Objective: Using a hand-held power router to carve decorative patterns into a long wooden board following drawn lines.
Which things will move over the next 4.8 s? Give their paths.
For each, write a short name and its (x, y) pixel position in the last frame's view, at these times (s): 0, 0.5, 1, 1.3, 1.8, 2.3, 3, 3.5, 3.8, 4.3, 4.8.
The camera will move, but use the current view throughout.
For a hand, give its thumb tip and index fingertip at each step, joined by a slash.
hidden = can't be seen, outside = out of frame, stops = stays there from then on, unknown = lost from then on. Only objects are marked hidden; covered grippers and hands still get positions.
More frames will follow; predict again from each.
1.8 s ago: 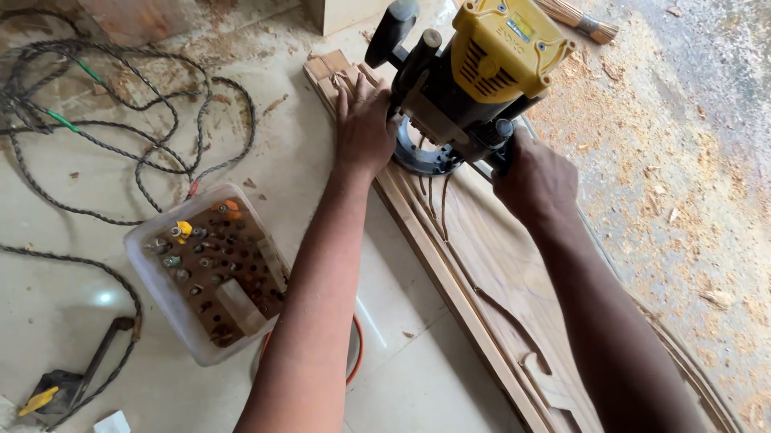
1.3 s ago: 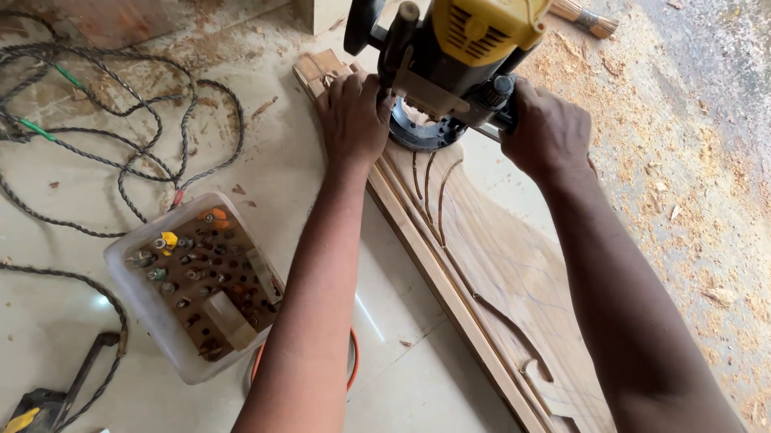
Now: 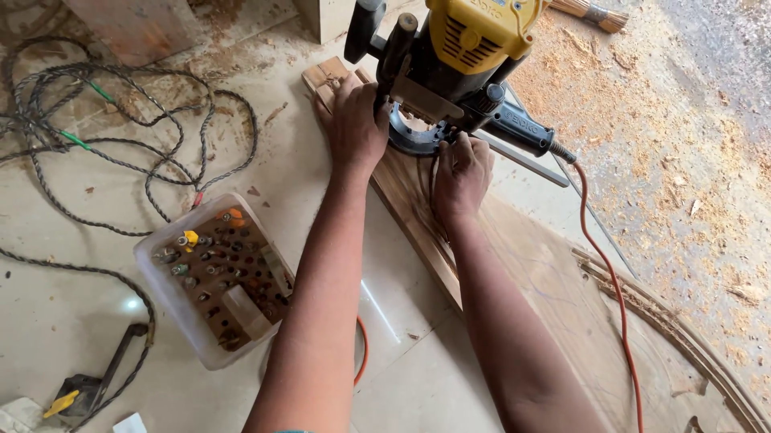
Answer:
yellow and black power router: (451, 67) (450, 71) (453, 74) (451, 76) (451, 79) (450, 84) (438, 81) (434, 82) (431, 86) (425, 90) (422, 92)
left hand: (386, 102)/(378, 87) (385, 101)/(374, 88) (385, 105)/(377, 90) (384, 106)/(377, 93) (383, 110)/(377, 96) (383, 111)/(375, 99) (384, 113)/(376, 108) (382, 115)/(366, 105) (377, 116)/(363, 106) (368, 120)/(357, 112) (365, 121)/(354, 110)
right hand: (442, 143)/(450, 136) (441, 144)/(449, 135) (444, 146)/(450, 137) (443, 144)/(451, 141) (446, 145)/(451, 140) (447, 146)/(452, 145) (441, 154)/(447, 145) (435, 152)/(441, 142) (434, 153)/(440, 142) (430, 154)/(437, 147) (428, 155)/(435, 149)

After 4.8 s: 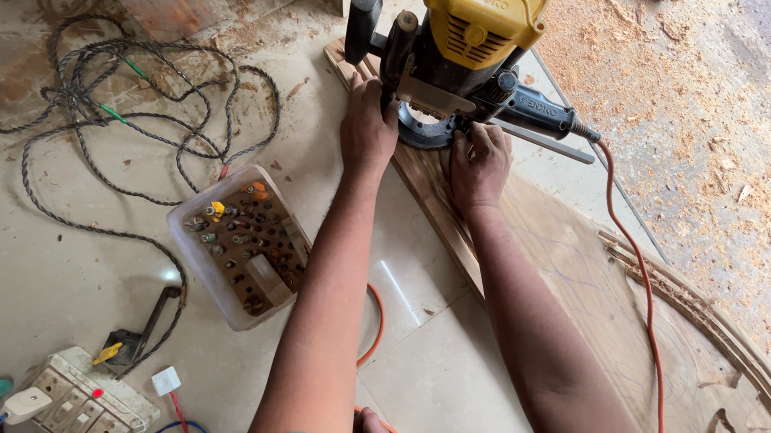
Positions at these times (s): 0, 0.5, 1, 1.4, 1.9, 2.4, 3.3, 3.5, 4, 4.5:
yellow and black power router: (455, 66) (456, 71) (454, 74) (451, 77) (448, 79) (447, 83) (439, 88) (437, 88) (434, 91) (430, 93)
left hand: (394, 98)/(383, 87) (394, 103)/(383, 90) (392, 106)/(380, 93) (391, 110)/(380, 98) (390, 110)/(378, 108) (386, 114)/(375, 111) (386, 120)/(370, 113) (390, 119)/(368, 115) (388, 122)/(369, 120) (384, 126)/(365, 121)
right hand: (459, 134)/(467, 129) (461, 135)/(467, 132) (461, 136)/(465, 134) (460, 138)/(465, 136) (455, 137)/(458, 137) (456, 139)/(458, 138) (453, 143)/(457, 142) stops

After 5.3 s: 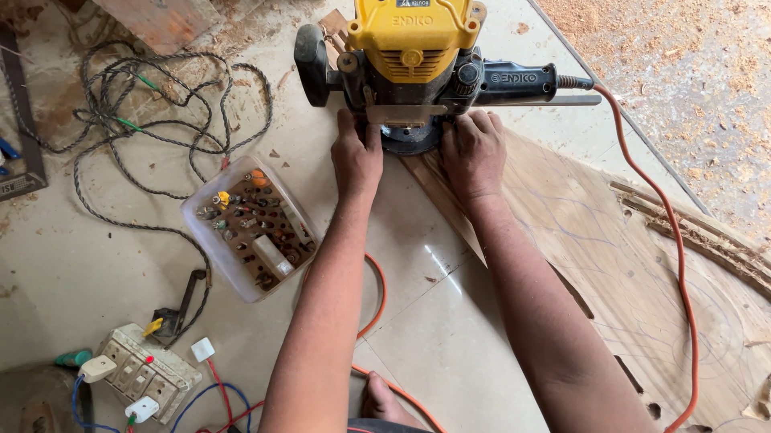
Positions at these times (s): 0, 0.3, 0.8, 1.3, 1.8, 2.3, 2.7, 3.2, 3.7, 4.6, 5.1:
yellow and black power router: (412, 75) (410, 77) (410, 78) (408, 79) (403, 81) (399, 80) (396, 81) (396, 84) stops
left hand: (376, 117)/(358, 113) (377, 117)/(358, 115) (377, 119)/(359, 117) (376, 124)/(359, 122) (376, 127)/(360, 128) (375, 130)/(360, 131) (375, 133)/(357, 126) (379, 133)/(358, 123) stops

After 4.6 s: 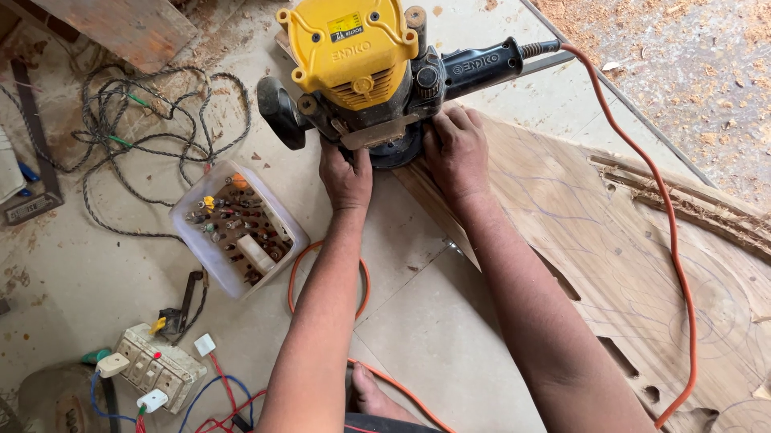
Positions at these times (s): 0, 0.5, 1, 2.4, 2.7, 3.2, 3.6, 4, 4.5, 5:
yellow and black power router: (364, 89) (364, 90) (368, 93) (376, 95) (378, 101) (389, 62) (452, 33) (459, 34) (452, 36) (461, 38)
left hand: (360, 138)/(339, 121) (360, 139)/(343, 123) (362, 142)/(345, 124) (368, 147)/(347, 129) (366, 149)/(350, 125) (388, 119)/(381, 108) (415, 93)/(404, 71) (416, 91)/(404, 70) (413, 91)/(401, 82) (407, 97)/(400, 84)
right hand: (430, 131)/(430, 120) (431, 131)/(432, 122) (432, 133)/(434, 127) (443, 141)/(446, 129) (468, 80)/(459, 47) (491, 33)/(479, 24) (542, 17)/(535, 6) (554, 24)/(544, 6) (478, 106)/(505, 86) (478, 101)/(487, 91)

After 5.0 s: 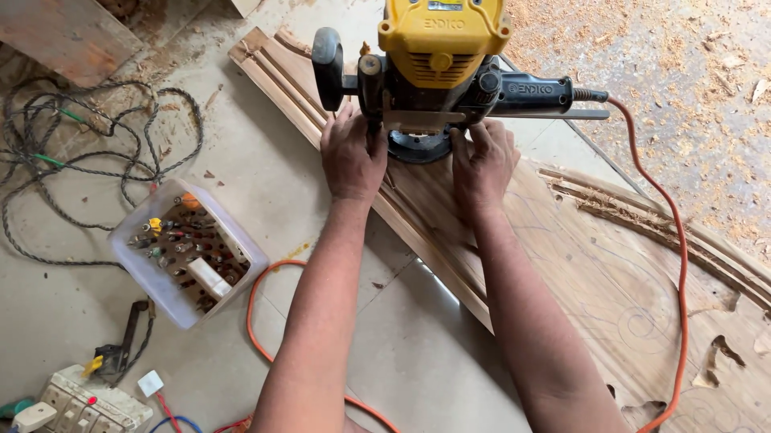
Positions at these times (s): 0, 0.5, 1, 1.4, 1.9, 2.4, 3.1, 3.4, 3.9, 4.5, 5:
yellow and black power router: (435, 72) (440, 74) (441, 74) (443, 76) (445, 79) (447, 82) (446, 87) (445, 89) (438, 91) (412, 91) (407, 92)
left hand: (381, 127)/(373, 113) (382, 128)/(373, 115) (381, 125)/(374, 112) (382, 125)/(372, 111) (383, 130)/(373, 115) (383, 132)/(373, 118) (379, 134)/(372, 121) (381, 135)/(374, 124) (386, 139)/(373, 127) (398, 131)/(374, 125) (399, 137)/(375, 121)
right hand: (452, 132)/(460, 123) (452, 136)/(459, 130) (453, 134)/(458, 126) (454, 137)/(459, 130) (453, 141)/(458, 136) (454, 144)/(459, 141) (451, 147)/(458, 148) (452, 149)/(458, 148) (455, 149)/(460, 146) (461, 150)/(466, 144) (464, 153)/(470, 146)

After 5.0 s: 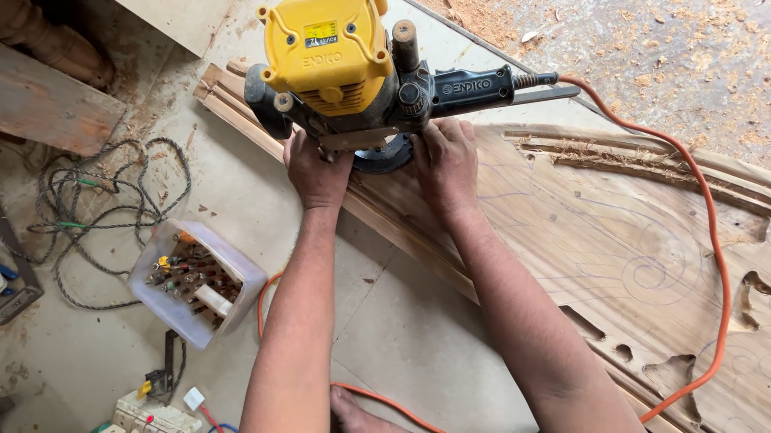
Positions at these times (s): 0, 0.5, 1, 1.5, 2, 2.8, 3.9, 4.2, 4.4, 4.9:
right hand: (414, 137)/(419, 128) (415, 140)/(420, 131) (416, 141)/(421, 133) (416, 142)/(419, 131) (418, 142)/(421, 133) (421, 145)/(424, 135) (425, 146)/(427, 138) stops

